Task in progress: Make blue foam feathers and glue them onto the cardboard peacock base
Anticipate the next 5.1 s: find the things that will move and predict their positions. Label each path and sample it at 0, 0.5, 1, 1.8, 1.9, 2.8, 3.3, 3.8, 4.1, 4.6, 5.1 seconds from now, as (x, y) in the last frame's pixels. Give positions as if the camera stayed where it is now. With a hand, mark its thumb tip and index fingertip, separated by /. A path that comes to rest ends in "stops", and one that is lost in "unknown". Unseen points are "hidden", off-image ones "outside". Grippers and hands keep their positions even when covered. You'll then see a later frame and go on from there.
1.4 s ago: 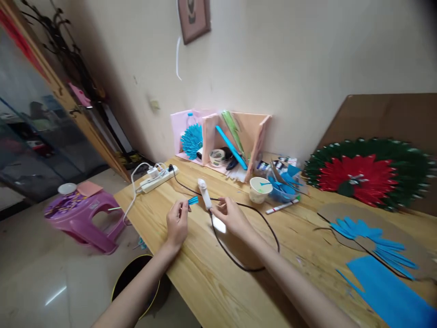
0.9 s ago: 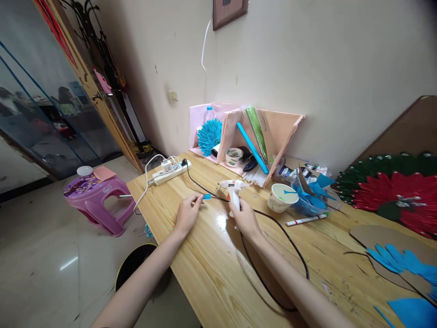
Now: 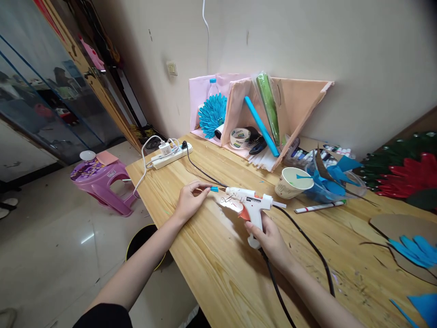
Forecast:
white hot glue gun: (251, 206) (249, 208) (249, 209) (251, 208) (251, 208) (250, 208) (240, 178) (219, 172) stops
small blue foam feather: (214, 190) (216, 191) (217, 192) (217, 191) (217, 191) (218, 193) (210, 185) (270, 197) hidden hidden hidden
left hand: (210, 189)/(213, 187) (211, 190)/(214, 189) (212, 191)/(215, 190) (212, 191)/(215, 190) (212, 192)/(216, 190) (213, 193)/(218, 191) (204, 187)/(208, 185) (257, 202)/(265, 196) unknown
right hand: (246, 220)/(243, 214) (244, 221)/(241, 219) (243, 220)/(244, 225) (245, 219)/(244, 222) (245, 220)/(244, 225) (244, 217)/(248, 230) (234, 189)/(232, 191) (253, 199)/(254, 188) unknown

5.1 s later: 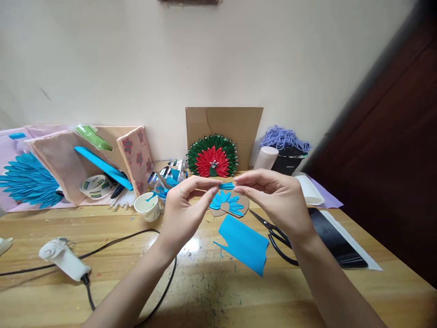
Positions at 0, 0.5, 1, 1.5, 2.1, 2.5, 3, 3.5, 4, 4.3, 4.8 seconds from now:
small blue foam feather: (227, 186) (228, 187) (227, 188) (229, 190) (226, 190) (223, 189) (224, 190) (221, 188) (219, 196) (222, 196) (219, 189)
left hand: (218, 190)/(223, 185) (219, 191)/(224, 187) (219, 191)/(224, 188) (220, 193)/(226, 189) (221, 191)/(223, 185) (217, 188)/(218, 184) (219, 190)/(221, 185) (214, 185)/(212, 179) (215, 188)/(212, 180) (217, 189)/(213, 181) (213, 186)/(209, 182)
right hand: (237, 187)/(236, 181) (236, 189)/(237, 185) (237, 190)/(236, 186) (237, 190)/(237, 189) (236, 191)/(236, 191) (235, 193)/(233, 192) (236, 194)/(234, 196) (237, 192)/(233, 194) (230, 200)/(225, 201) (231, 200)/(230, 199) (233, 194)/(240, 182)

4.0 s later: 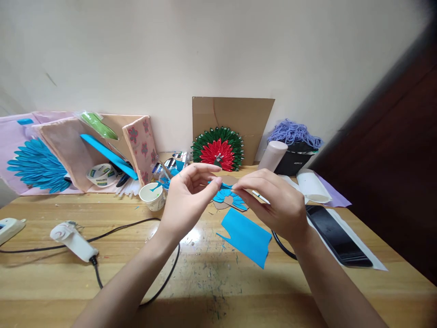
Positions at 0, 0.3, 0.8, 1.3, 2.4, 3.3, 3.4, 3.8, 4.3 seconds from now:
left hand: (224, 178)/(220, 171) (226, 179)/(221, 172) (222, 176)/(217, 173) (230, 185)/(222, 169) (228, 183)/(223, 169) (222, 177)/(222, 185) (224, 180)/(223, 187) (226, 185)/(226, 191) (226, 186)/(224, 193)
right hand: (239, 191)/(234, 192) (240, 192)/(239, 190) (243, 185)/(250, 173) (239, 185)/(239, 181) (239, 184)/(238, 182) (249, 187)/(246, 177) (247, 177)/(244, 178) (236, 190)/(237, 192) (235, 192)/(236, 194)

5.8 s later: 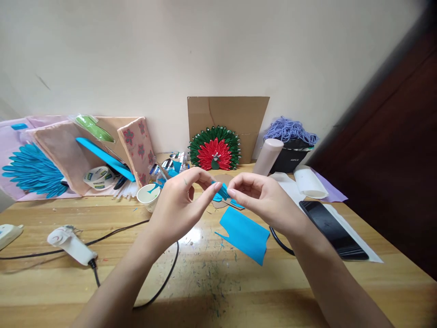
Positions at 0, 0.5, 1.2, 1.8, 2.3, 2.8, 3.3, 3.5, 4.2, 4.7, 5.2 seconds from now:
white hot glue gun: (70, 244) (70, 244) (58, 259) (57, 280) (63, 273) (64, 272) (69, 266) (69, 266) (69, 263) (65, 264) (62, 266)
small blue foam feather: (223, 191) (169, 213) (10, 286) (14, 294) (1, 296) (17, 285) (46, 280) (53, 278) (69, 292) (70, 286) (62, 289)
left hand: (221, 186)/(216, 189) (160, 211)/(163, 213) outside/(1, 290) outside/(7, 297) outside outside/(9, 292) (39, 291)/(33, 293) (45, 293)/(38, 295) (70, 287)/(73, 281) (69, 292)/(68, 284) (64, 292)/(73, 280)
right hand: (228, 191)/(228, 195) (213, 197)/(213, 200) (66, 274)/(74, 267) (69, 290)/(74, 288) (76, 279)/(82, 280) (76, 280)/(82, 279) (83, 274)/(87, 274) (84, 271)/(90, 272) (86, 267)/(91, 270) stops

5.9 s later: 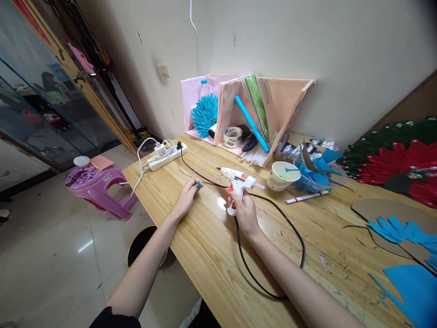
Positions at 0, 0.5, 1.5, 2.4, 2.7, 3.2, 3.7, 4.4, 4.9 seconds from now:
white hot glue gun: (238, 184) (236, 185) (226, 192) (226, 192) (224, 180) (207, 161) stops
small blue foam feather: (199, 185) (197, 185) (201, 183) (200, 184) (195, 179) (216, 176) outside outside outside
left hand: (199, 185)/(202, 187) (201, 185)/(201, 182) (201, 187)/(199, 184) (201, 187)/(199, 185) (196, 183)/(194, 181) (216, 183)/(213, 178) unknown
right hand: (233, 191)/(227, 192) (231, 191)/(228, 196) (222, 198)/(223, 206) (222, 199)/(223, 209) (220, 186)/(216, 188) (209, 187)/(214, 180) outside outside outside

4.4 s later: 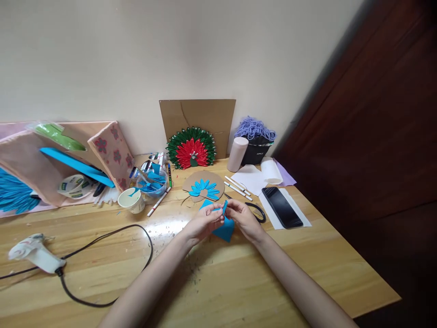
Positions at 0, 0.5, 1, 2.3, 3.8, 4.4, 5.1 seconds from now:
small blue foam feather: (225, 209) (217, 205) (223, 189) (204, 181) (206, 177) (209, 181) (210, 182)
round cardboard base with blue feathers: (203, 187) (203, 187) (206, 187) (189, 167) (189, 165) (194, 167) (195, 166)
left hand: (225, 211)/(224, 208) (214, 202)/(213, 206) (195, 174)/(193, 177) (167, 160)/(169, 161) (166, 159)/(168, 160) (171, 160)/(173, 160) (171, 161)/(173, 161)
right hand: (224, 208)/(222, 209) (219, 202)/(218, 204) (223, 188)/(222, 191) (208, 180)/(213, 180) (212, 177)/(219, 179) (209, 177)/(223, 175) (207, 178)/(222, 173)

